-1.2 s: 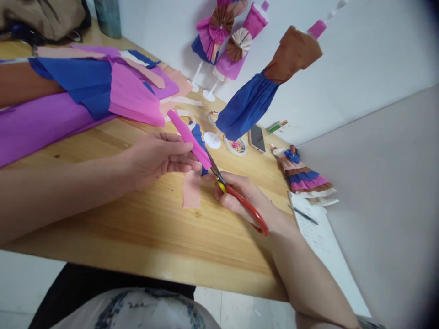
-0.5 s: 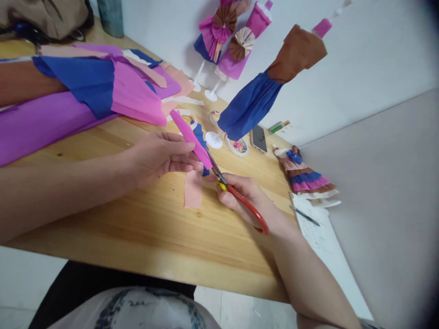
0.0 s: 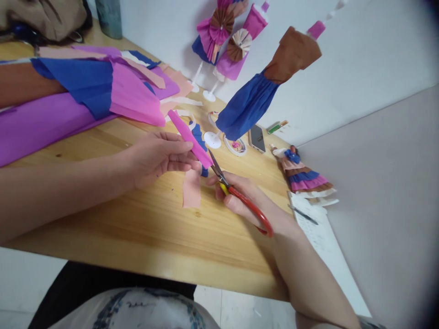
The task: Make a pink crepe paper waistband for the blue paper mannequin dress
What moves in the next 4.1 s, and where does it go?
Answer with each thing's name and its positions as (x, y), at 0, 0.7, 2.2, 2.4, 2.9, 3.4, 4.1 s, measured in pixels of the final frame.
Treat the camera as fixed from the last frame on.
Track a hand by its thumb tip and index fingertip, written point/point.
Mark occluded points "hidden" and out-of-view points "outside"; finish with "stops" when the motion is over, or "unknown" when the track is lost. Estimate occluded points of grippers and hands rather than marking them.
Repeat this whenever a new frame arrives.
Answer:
right hand: (223, 200)/(212, 194) (223, 200)/(208, 191) (220, 199)/(206, 190) (220, 199)/(205, 190) (215, 198)/(204, 191) (215, 197)/(210, 195) (210, 197)/(210, 194)

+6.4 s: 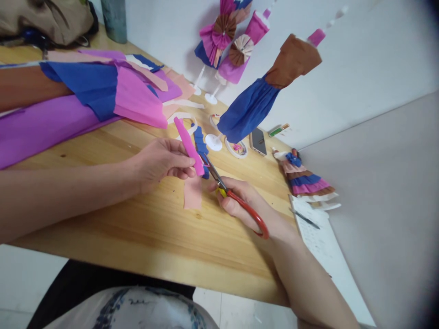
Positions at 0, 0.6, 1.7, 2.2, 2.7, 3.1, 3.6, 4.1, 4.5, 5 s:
pink crepe paper strip: (190, 146) (185, 135) (188, 142) (189, 140) (191, 143) (190, 143) (193, 148) stops
left hand: (199, 165)/(198, 164) (196, 153)/(196, 154) (198, 158)/(198, 158) (199, 158)/(200, 159) (200, 161)/(201, 159) (202, 162)/(201, 159) (203, 166)/(201, 162) stops
right hand: (221, 203)/(212, 200) (225, 199)/(209, 195) (218, 197)/(204, 191) (214, 205)/(208, 194) (214, 201)/(203, 191) (211, 205)/(208, 197) (206, 201)/(204, 194) (207, 201)/(205, 196) (208, 197)/(201, 196) (207, 196)/(200, 197)

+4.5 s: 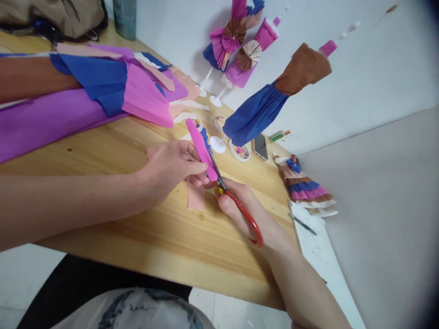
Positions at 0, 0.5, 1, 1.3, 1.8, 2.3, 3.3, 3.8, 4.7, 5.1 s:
red and yellow handled scissors: (229, 194) (229, 194) (228, 195) (227, 194) (227, 195) (227, 195) (220, 196) stops
left hand: (209, 168)/(209, 165) (208, 167)/(208, 165) (204, 168)/(206, 165) (205, 168)/(207, 167) (206, 169)/(207, 169) (207, 169)/(206, 169) (212, 165)/(211, 163) (219, 173)/(215, 168) (210, 164)/(211, 161) (211, 159)/(208, 161)
right hand: (218, 198)/(206, 196) (216, 197)/(205, 198) (215, 195)/(210, 201) (209, 195)/(210, 202) (208, 193)/(209, 204) (213, 196)/(212, 206) (217, 207)/(210, 184) (222, 186)/(213, 167) (197, 168)/(202, 165) (203, 166)/(203, 165)

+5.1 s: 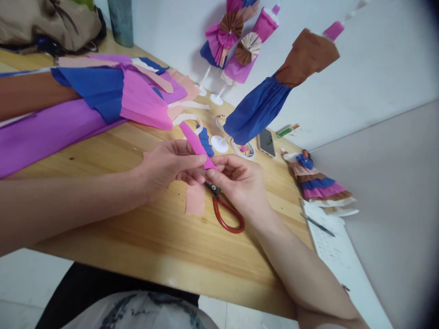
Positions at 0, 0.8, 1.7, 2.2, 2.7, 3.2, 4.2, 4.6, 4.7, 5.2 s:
pink crepe paper strip: (198, 147) (203, 151) (204, 152) (203, 158) (202, 169) (203, 200) (205, 157) (203, 160) (201, 156) (200, 151)
left hand: (209, 161)/(206, 163) (216, 164)/(208, 166) (214, 159)/(205, 163) (212, 163)/(207, 166) (213, 152)/(207, 178) (231, 178)/(219, 201) (213, 162)/(201, 175) (216, 153)/(203, 166) (214, 151)/(203, 164) (211, 144)/(202, 157)
right hand: (201, 169)/(202, 166) (198, 173)/(202, 172) (209, 167)/(213, 175) (203, 175)/(210, 180) (221, 174)/(216, 176) (220, 179)/(211, 181) (217, 164)/(215, 171) (199, 178)/(213, 183) (199, 180)/(213, 184) (201, 175)/(215, 179)

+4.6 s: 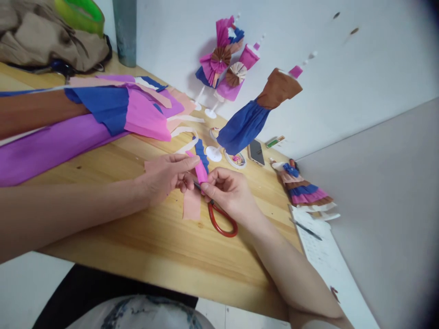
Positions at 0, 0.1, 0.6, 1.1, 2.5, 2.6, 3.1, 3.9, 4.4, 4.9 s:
pink crepe paper strip: (200, 169) (198, 165) (197, 162) (198, 165) (192, 149) (193, 149) (192, 153) (192, 150) (193, 153) (196, 160)
red and yellow handled scissors: (215, 206) (215, 206) (215, 206) (215, 206) (238, 198) (227, 195) (221, 196) (222, 195) (223, 193) (222, 197)
left hand: (211, 163)/(199, 174) (209, 162)/(199, 173) (207, 155)/(199, 166) (206, 171)/(200, 175) (198, 151)/(192, 156) (199, 153)/(194, 158) (201, 158)/(197, 163) (203, 157)/(194, 162) (203, 157)/(194, 162) (209, 169)/(202, 171)
right hand: (196, 185)/(208, 189) (196, 187)/(208, 190) (198, 182)/(210, 186) (201, 184)/(211, 185) (219, 208)/(222, 187) (208, 200)/(213, 182) (202, 203)/(206, 180) (204, 200)/(207, 180) (207, 198)/(209, 187) (202, 203)/(209, 188)

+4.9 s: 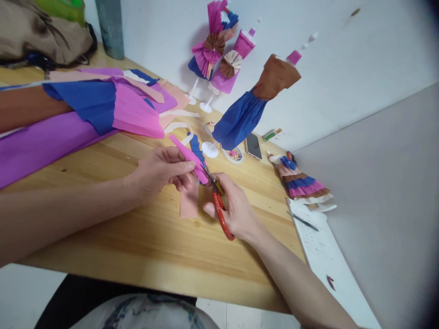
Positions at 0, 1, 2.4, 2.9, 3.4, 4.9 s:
right hand: (197, 202)/(205, 186) (197, 199)/(205, 194) (198, 203)/(207, 191) (196, 204)/(208, 195) stops

